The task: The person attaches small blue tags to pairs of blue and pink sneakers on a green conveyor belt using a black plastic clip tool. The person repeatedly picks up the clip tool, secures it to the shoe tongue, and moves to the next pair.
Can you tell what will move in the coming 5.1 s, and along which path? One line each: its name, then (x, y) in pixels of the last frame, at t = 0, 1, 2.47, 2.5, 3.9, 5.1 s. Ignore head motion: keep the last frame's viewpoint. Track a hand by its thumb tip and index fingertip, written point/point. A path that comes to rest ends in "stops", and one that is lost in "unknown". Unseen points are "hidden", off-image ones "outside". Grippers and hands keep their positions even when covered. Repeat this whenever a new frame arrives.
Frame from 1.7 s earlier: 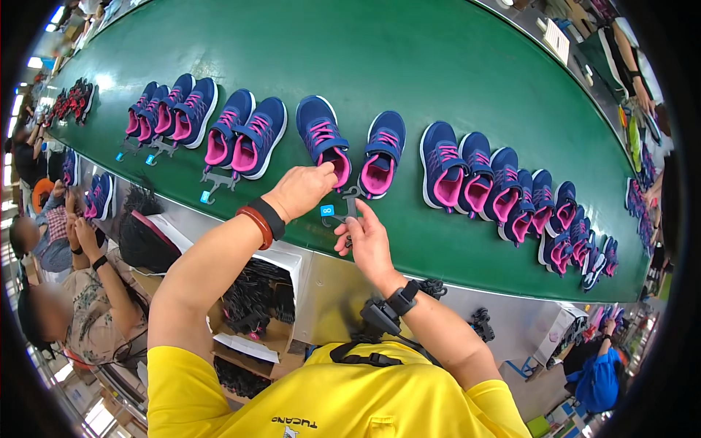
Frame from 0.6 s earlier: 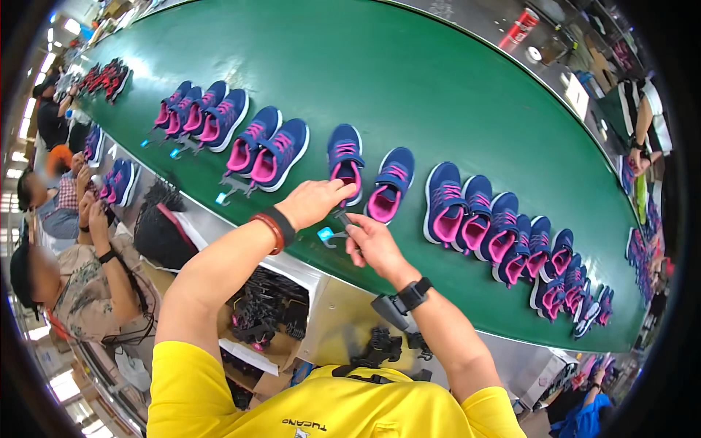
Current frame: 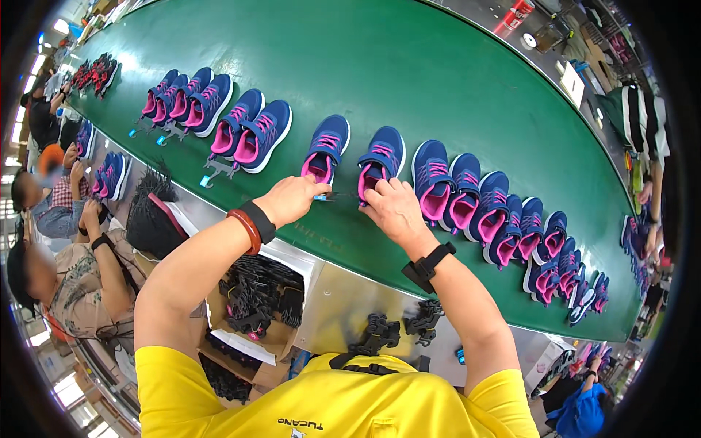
navy and pink sneaker: (325, 150) (324, 146) (325, 122) stops
navy and pink sneaker: (380, 162) (365, 157) (361, 140) stops
navy and pink sneaker: (432, 181) (432, 181) (406, 158) (405, 160) (383, 152) (382, 159)
navy and pink sneaker: (462, 193) (462, 193) (462, 193) (462, 193) (462, 193) (439, 162)
black plastic hanger clip with blue tag: hidden hidden (481, 351) (482, 351) (379, 234) (391, 210)
left hand: (306, 197)/(330, 189) (316, 199)/(339, 190) (376, 187)/(385, 182) (376, 190)/(384, 185) (378, 196)/(380, 193) (362, 213)/(384, 204)
right hand: (365, 209)/(373, 200) (371, 199)/(366, 180) (490, 351)/(501, 340) (488, 355)/(499, 342) (381, 247)/(386, 228) (421, 211)/(421, 206)

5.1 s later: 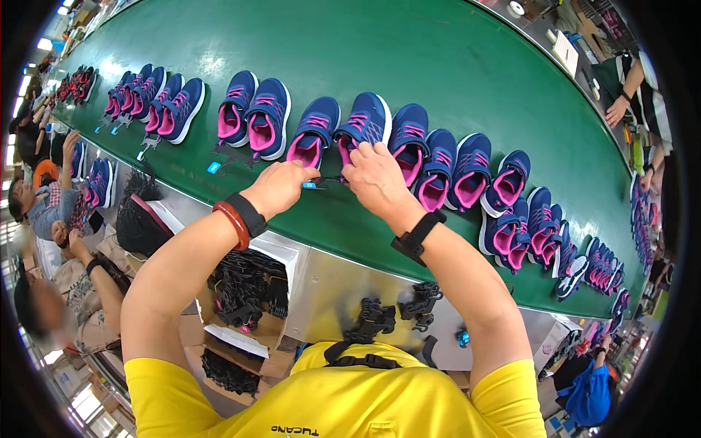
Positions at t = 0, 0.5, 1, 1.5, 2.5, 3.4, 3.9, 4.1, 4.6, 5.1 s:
navy and pink sneaker: (313, 134) (342, 138) (322, 130) stops
navy and pink sneaker: (407, 142) (407, 142) (389, 135) (377, 142) (376, 142) (378, 152) (377, 155) (378, 152) (370, 147) (370, 147)
navy and pink sneaker: (436, 170) (436, 170) (436, 170) (436, 170) (436, 170) (425, 161) (421, 157) (425, 168) (406, 156) (406, 156)
navy and pink sneaker: (470, 171) (470, 171) (470, 171) (470, 171) (470, 171) (470, 171) (470, 171) (470, 171) (453, 150) (440, 153)
black plastic hanger clip with blue tag: (323, 181) (309, 190) stops
black plastic hanger clip with blue tag: hidden hidden (473, 331) (460, 276) (399, 222) (396, 210) (398, 221) (391, 225) stops
left hand: (296, 185)/(318, 175) (305, 176)/(327, 167) (363, 169)/(373, 163) (363, 193)/(371, 187) (364, 192)/(372, 186) (347, 199)/(363, 193) (343, 209)/(369, 199) (338, 206)/(378, 195) (415, 187)/(430, 171) (415, 195)/(424, 189)
right hand: (353, 180)/(354, 174) (473, 243)/(480, 241) (473, 340)/(481, 330) (452, 286)/(451, 266) (384, 232)/(386, 210) (407, 212)/(412, 204) (403, 205)/(402, 198) (422, 230)/(426, 210) (510, 338)/(517, 329) (513, 336)/(517, 329)

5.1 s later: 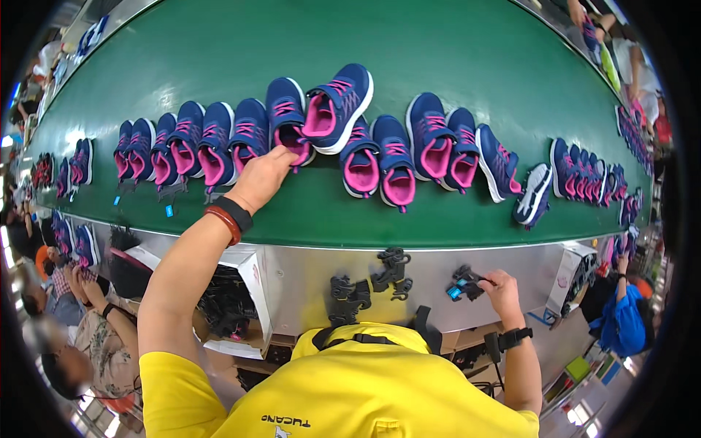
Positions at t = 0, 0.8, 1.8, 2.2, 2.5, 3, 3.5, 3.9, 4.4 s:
navy and pink sneaker: (288, 120) (288, 121) (285, 125) (288, 126) (287, 125) (285, 128) (282, 129) (267, 125) (267, 125)
navy and pink sneaker: (337, 107) (337, 107) (329, 101) (331, 96) (331, 89) (329, 87) (311, 99) stops
navy and pink sneaker: (359, 159) (359, 159) (359, 159) (359, 159) (359, 159) (359, 159) (359, 159) (348, 147) (337, 149)
black plastic hanger clip with blue tag: (466, 287) (313, 189) (289, 175) (298, 169) (298, 168) (294, 170) (292, 170) (290, 169) (286, 168)
black plastic hanger clip with blue tag: hidden hidden hidden hidden hidden hidden hidden (497, 282) (474, 242)
left hand: (287, 167)/(295, 158) (292, 170)/(296, 163) (289, 176)/(296, 162) (284, 180)/(296, 161) (282, 181)/(294, 160) (282, 181)/(293, 161) (273, 189)/(302, 156) (328, 190)/(336, 179) (337, 195)/(340, 187)
right hand: (480, 283)/(482, 274) (327, 203)/(327, 182) (328, 152)/(329, 135) (331, 156)/(333, 145) (335, 150)/(335, 142) (332, 141)/(332, 143) (462, 184)/(465, 178) (500, 287)/(504, 271) (474, 253)/(474, 248)

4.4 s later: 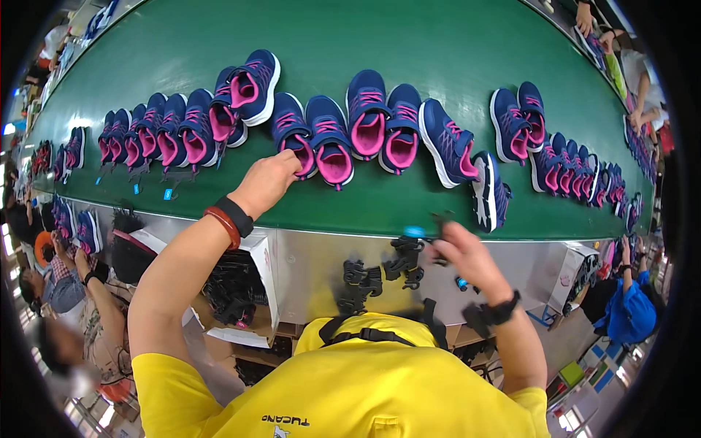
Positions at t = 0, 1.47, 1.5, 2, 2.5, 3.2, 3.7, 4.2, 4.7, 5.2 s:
navy and pink sneaker: (292, 134) (281, 141) (280, 142) (281, 142) (275, 144) stops
navy and pink sneaker: (330, 140) (323, 136) (323, 136) (323, 136) (314, 137) stops
navy and pink sneaker: (367, 114) (367, 114) (367, 114) (367, 114) (366, 110) (371, 127) (368, 127) stops
black plastic hanger clip with blue tag: (429, 232) (293, 191) (293, 192) (289, 204) stops
black plastic hanger clip with blue tag: hidden hidden hidden hidden (500, 276) (467, 247) (389, 193) (385, 193) (380, 195) (374, 193)
left hand: (294, 178)/(296, 170) (271, 195)/(287, 186) (271, 195)/(287, 186) (262, 206)/(291, 187) (362, 180)/(385, 149) (355, 171)/(369, 158) (366, 172)/(369, 168) (364, 173)/(367, 169) (362, 174)/(365, 168) (355, 187)/(380, 171)
right hand: (435, 245)/(437, 239) (336, 186)/(333, 181) (335, 186)/(333, 182) (338, 186)/(328, 172) (511, 273)/(515, 264) (480, 257)/(477, 240) (398, 210)/(399, 184) (392, 212)/(396, 185) (387, 211)/(388, 186) (411, 182)/(404, 168)

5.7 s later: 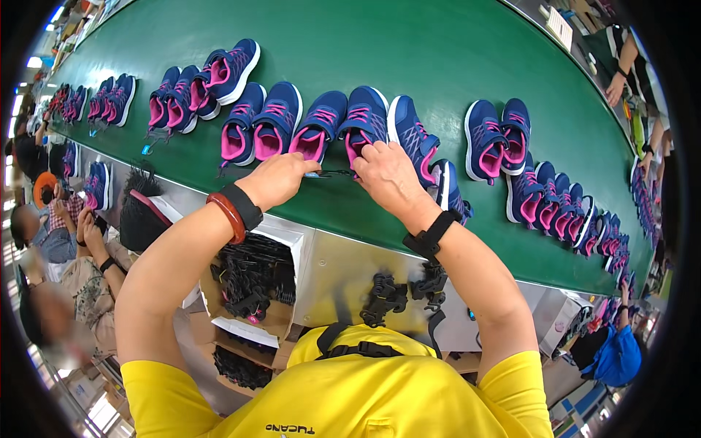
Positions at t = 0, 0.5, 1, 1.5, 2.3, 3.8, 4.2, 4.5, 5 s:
navy and pink sneaker: (319, 128) (316, 131) (345, 112) stops
navy and pink sneaker: (365, 128) (364, 123) (380, 134) stops
navy and pink sneaker: (413, 139) (413, 139) (413, 139) (405, 159) (400, 148) (394, 148) (384, 154) (382, 154) (381, 132)
navy and pink sneaker: (450, 195) (450, 195) (441, 204) (439, 152) (430, 152) (430, 152) (430, 156) (442, 154) (440, 163)
black plastic hanger clip with blue tag: (328, 173) (327, 174) (336, 178) (349, 184) stops
black plastic hanger clip with blue tag: hidden hidden hidden hidden (498, 310) (421, 220) (408, 212) (410, 209) (402, 204)
left hand: (296, 175)/(316, 169) (297, 178)/(320, 170) (339, 174)/(364, 166) (380, 191)/(393, 181) (389, 189)/(398, 179) (387, 214)/(411, 199) (370, 211)/(387, 202) (374, 207)/(387, 199) (369, 206)/(406, 191)
right hand: (363, 172)/(363, 171) (355, 166)/(356, 165) (438, 217)/(469, 184) (437, 180)/(470, 156) (499, 316)/(507, 309) (457, 205)/(454, 193) (434, 208)/(435, 198) (436, 205)/(439, 201) (476, 217)/(483, 203)

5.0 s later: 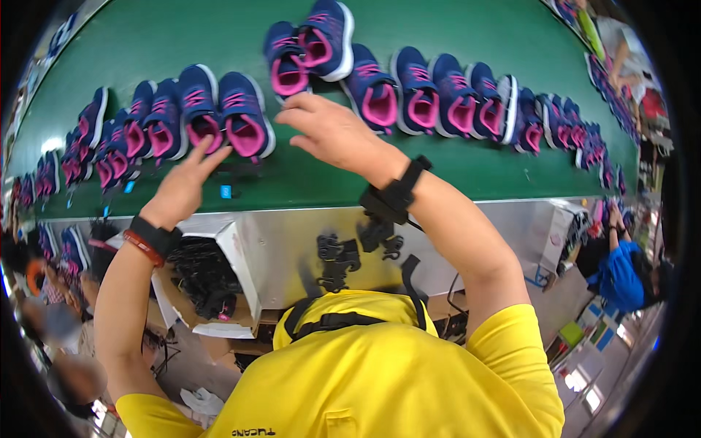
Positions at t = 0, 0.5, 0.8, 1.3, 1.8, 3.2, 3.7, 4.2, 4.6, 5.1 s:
navy and pink sneaker: (286, 62) (285, 62) (274, 63) (268, 87) (267, 88) (266, 89) (262, 91) (253, 82) (236, 85) (236, 85)
navy and pink sneaker: (326, 39) (326, 39) (326, 39) (326, 39) (326, 39) (317, 43) (312, 39) (299, 52) stops
navy and pink sneaker: (371, 90) (371, 90) (371, 90) (371, 90) (371, 90) (371, 90) (371, 90) (371, 90) (355, 85) (364, 96)
black plastic hanger clip with blue tag: hidden (453, 240) (455, 236) (316, 151) (296, 161) (288, 118) (283, 116) (307, 124) stops
left hand: (193, 178)/(222, 151) (271, 98)/(288, 74) (263, 98)/(269, 89) (284, 141)/(285, 132) (286, 141)/(285, 133) (276, 135)/(285, 119) (270, 134)/(279, 119) (239, 151)/(272, 110) (322, 136)/(331, 112) (346, 144)/(353, 130)
right hand: (300, 146)/(295, 128) (456, 253)/(464, 234) (461, 246)/(468, 240) (327, 161)/(324, 158) (311, 169)/(305, 168) (322, 105)/(326, 89) (315, 98)/(317, 91) (360, 93)/(354, 78) (498, 219)/(502, 209) (492, 240)/(497, 233)

